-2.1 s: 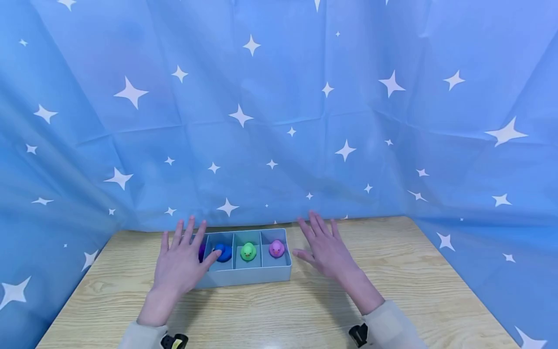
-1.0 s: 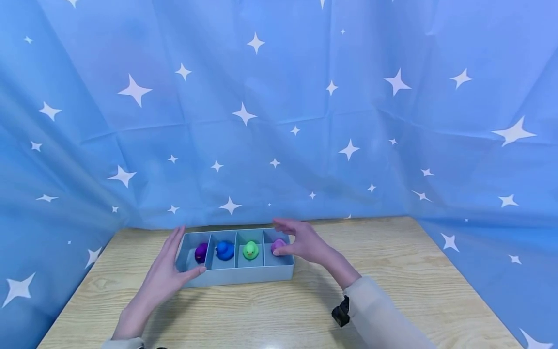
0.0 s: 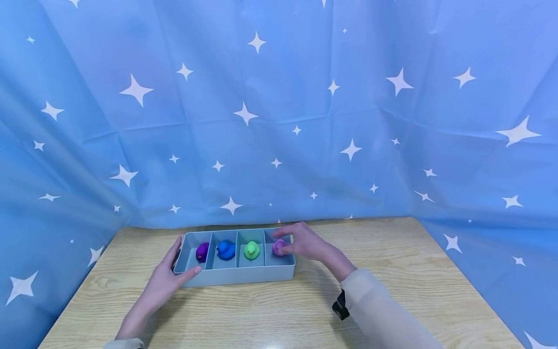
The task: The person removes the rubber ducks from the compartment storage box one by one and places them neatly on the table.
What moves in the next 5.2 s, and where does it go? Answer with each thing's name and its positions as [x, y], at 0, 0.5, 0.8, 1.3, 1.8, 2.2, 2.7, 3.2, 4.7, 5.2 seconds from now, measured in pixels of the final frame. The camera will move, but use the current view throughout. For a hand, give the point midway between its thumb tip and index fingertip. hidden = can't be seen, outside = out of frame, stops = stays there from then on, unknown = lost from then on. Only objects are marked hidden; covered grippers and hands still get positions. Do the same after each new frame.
pink rubber duck: [280, 247] [280, 247] [280, 247] [280, 248] [279, 250] [279, 254] [280, 256] [278, 255] [292, 235] [310, 248]
right hand: [282, 245] [281, 246] [281, 246] [282, 246] [285, 245] [281, 253] [279, 255] [278, 251] [296, 238] [314, 252]

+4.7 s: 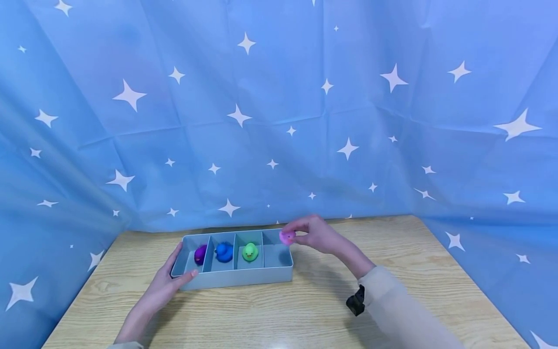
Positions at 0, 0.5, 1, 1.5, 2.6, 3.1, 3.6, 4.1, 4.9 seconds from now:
pink rubber duck: [287, 237] [306, 249] [308, 257] stops
right hand: [293, 239] [311, 253] [316, 260] [315, 261] [283, 238] [256, 246] [250, 248] [253, 250] [251, 255]

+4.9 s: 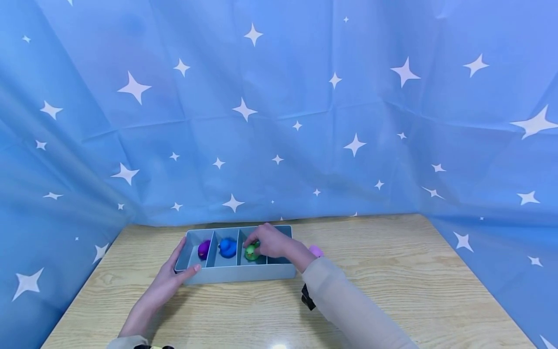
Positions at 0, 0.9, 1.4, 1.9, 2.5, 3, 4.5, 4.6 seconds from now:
green rubber duck: [251, 252] [250, 250] [254, 239] [288, 233] [318, 237] [330, 248] [338, 255] [338, 254]
right hand: [255, 251] [255, 249] [260, 240] [296, 233] [326, 240] [339, 249] [348, 256] [348, 255]

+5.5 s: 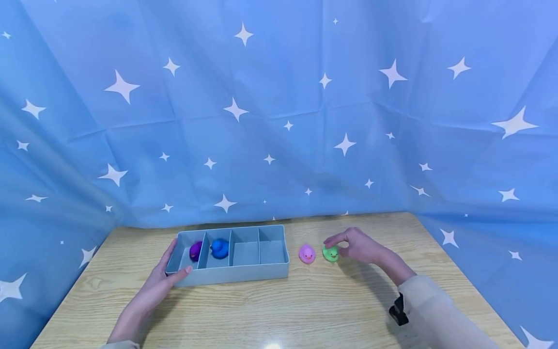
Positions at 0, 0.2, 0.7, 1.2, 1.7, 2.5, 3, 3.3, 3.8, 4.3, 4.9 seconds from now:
right hand: [338, 252] [334, 246] [306, 238] [269, 238] [234, 241] [216, 249] stops

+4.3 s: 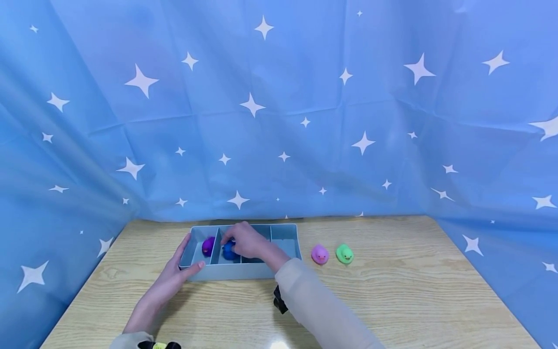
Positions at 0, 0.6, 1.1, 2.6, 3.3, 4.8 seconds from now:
blue rubber duck: [229, 250] [229, 248] [225, 244] [338, 237] [366, 245] [370, 254]
right hand: [233, 246] [231, 245] [227, 242] [345, 238] [373, 245] [375, 251]

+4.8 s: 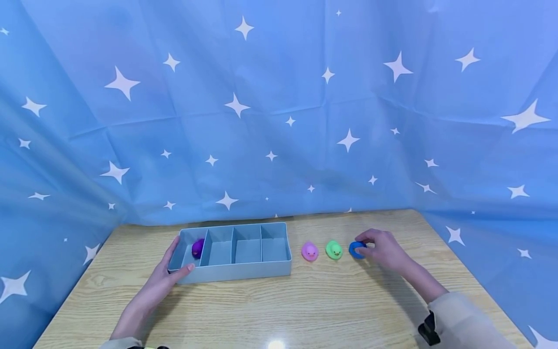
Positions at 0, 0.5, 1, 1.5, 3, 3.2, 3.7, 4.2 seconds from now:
right hand: [363, 246] [364, 247] [366, 247] [352, 233] [219, 235] [208, 238] [195, 243] [198, 244]

